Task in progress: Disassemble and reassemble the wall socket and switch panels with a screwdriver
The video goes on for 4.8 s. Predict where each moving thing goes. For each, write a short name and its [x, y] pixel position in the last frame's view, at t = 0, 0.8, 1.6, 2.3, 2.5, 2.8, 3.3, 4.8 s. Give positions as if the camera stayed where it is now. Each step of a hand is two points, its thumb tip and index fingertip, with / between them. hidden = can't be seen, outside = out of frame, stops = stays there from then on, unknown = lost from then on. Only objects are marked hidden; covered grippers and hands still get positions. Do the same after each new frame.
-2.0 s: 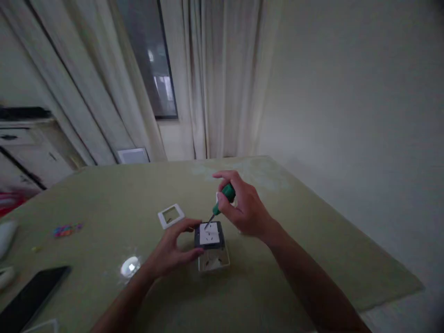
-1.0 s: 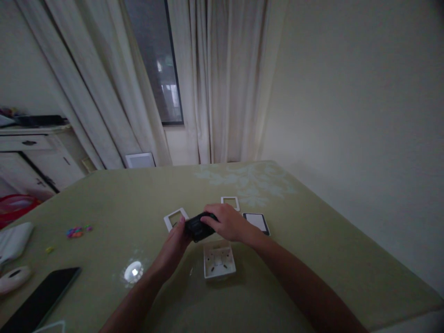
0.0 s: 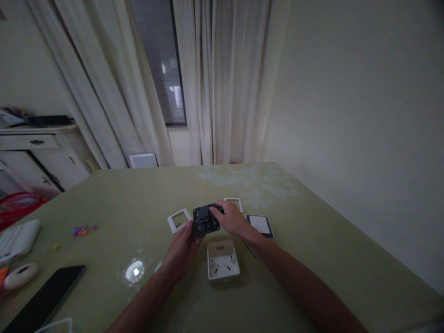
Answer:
green-handled screwdriver: [244, 242] [240, 235] [240, 236] [243, 230] [230, 211] hidden hidden [234, 254]
black socket panel with white face: [206, 219] [207, 221] [206, 224] [211, 214] [209, 219] [198, 229] [189, 231] [161, 220]
white socket back box: [223, 261] [223, 261] [223, 261] [223, 261] [223, 261] [223, 261] [223, 261] [183, 239]
left hand: [196, 220]/[200, 218] [197, 224]/[198, 223] [196, 227]/[196, 230] [174, 218]/[176, 217] [175, 219]/[179, 218] [177, 225]/[179, 221] [177, 222]/[182, 215] [168, 220]/[171, 215]
right hand: [210, 208]/[210, 213] [210, 207]/[212, 214] [209, 208]/[213, 213] [216, 198]/[218, 207] [212, 207]/[216, 213] [204, 227]/[205, 227] [192, 250]/[192, 245] [173, 267]/[181, 253]

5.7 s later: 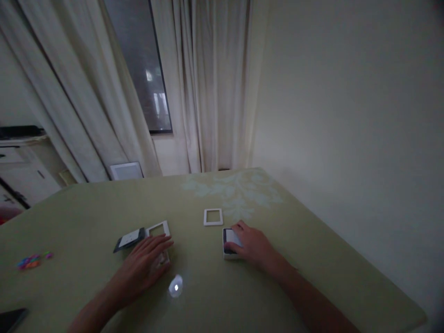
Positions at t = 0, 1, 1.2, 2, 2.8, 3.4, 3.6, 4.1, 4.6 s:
green-handled screwdriver: hidden [220, 244] [219, 246] [219, 259] stops
white socket back box: [161, 259] [151, 262] stops
dark switch panel in white box: [234, 242] [209, 285] [204, 283] stops
left hand: [167, 263]/[174, 245] [217, 303]/[218, 264] [209, 304]/[214, 266] [216, 298]/[217, 266] stops
right hand: [225, 245]/[231, 234] [219, 202]/[223, 223] [221, 204]/[225, 223] [225, 223]/[224, 250] [225, 222]/[222, 247] [226, 221]/[223, 246] [225, 221]/[222, 245] [225, 220]/[223, 244] [225, 225]/[221, 249]

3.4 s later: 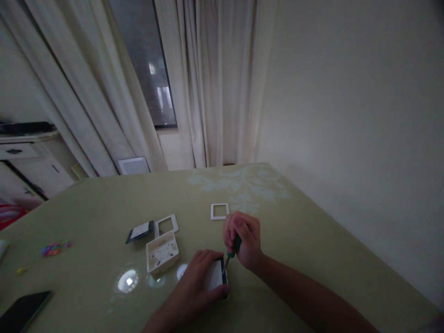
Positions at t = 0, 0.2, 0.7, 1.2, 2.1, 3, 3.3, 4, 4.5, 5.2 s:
green-handled screwdriver: [232, 253] [231, 252] [231, 253] [231, 255] [233, 255] [247, 256] [255, 261] [246, 260] [259, 268] [251, 264]
right hand: [236, 216]/[232, 240] [235, 216]/[232, 240] [235, 215]/[232, 239] [235, 220]/[231, 243] [236, 220]/[231, 243] [266, 222]/[261, 240] [280, 236]/[271, 249] [251, 260]/[258, 256] [259, 276]/[265, 274] [255, 265]/[260, 258]

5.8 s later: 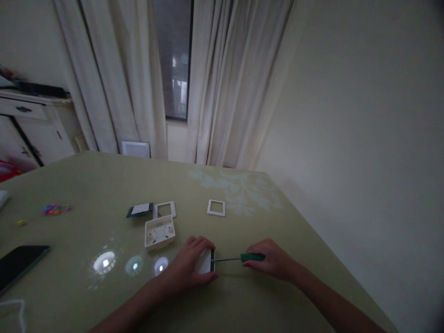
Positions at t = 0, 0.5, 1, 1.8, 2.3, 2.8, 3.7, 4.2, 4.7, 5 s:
green-handled screwdriver: [243, 257] [243, 259] [234, 243] [240, 258] [242, 254] [246, 242] [222, 246] [232, 249] [241, 237] [247, 226]
white switch rocker cover: hidden hidden hidden hidden [207, 259] [206, 217] [204, 221] stops
white switch rocker cover: hidden hidden hidden hidden hidden [193, 257] hidden hidden [206, 238] [221, 219]
left hand: [211, 274]/[215, 252] [212, 274]/[215, 251] [212, 272]/[214, 252] [212, 273]/[216, 252] [217, 273]/[218, 246] [212, 228]/[211, 216] [209, 248]/[217, 243] [211, 253]/[216, 247] [217, 233]/[215, 240] [227, 220]/[224, 225]
right hand: [243, 265]/[250, 266] [241, 264]/[250, 269] [238, 246]/[247, 240] [240, 265]/[248, 267] [240, 259]/[244, 260] [244, 245]/[245, 251] [225, 251]/[233, 242] [229, 259]/[243, 258] [239, 240]/[248, 248] [245, 227]/[251, 240]

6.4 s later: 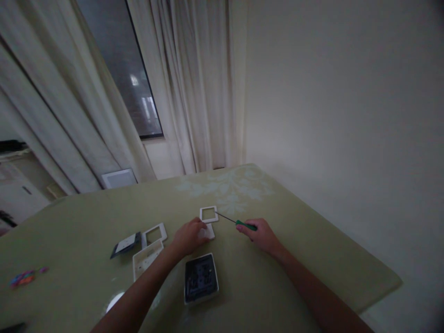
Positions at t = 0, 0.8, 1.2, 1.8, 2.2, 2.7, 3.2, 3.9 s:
green-handled screwdriver: [239, 222] [199, 224] [200, 242] [199, 244] [199, 244] [198, 245] [195, 249] [196, 251]
dark switch panel in white box: [201, 277] [194, 290] stops
white switch rocker cover: [203, 233] [188, 238] [188, 238] hidden hidden hidden hidden hidden
left hand: [205, 238]/[207, 230] [198, 269]/[202, 264] stops
right hand: [237, 225]/[246, 237] [195, 211]/[202, 201] [188, 229]/[192, 229] [188, 231]/[192, 232] [189, 231]/[192, 232] [186, 247]/[191, 244] [187, 254]/[179, 244] [186, 255]/[185, 253]

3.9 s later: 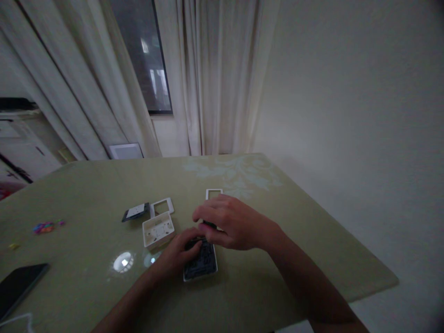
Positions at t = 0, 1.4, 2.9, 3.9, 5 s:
green-handled screwdriver: [209, 227] [212, 226] [209, 221] [214, 224] [194, 228]
left hand: [202, 243]/[207, 240] [202, 243]/[207, 239] [211, 242]/[215, 241] [211, 242]/[212, 241] [189, 245]/[196, 244]
right hand: [199, 229]/[198, 227] [201, 231]/[204, 218] [201, 230]/[191, 213] [200, 233]/[190, 214] [185, 233]/[178, 215]

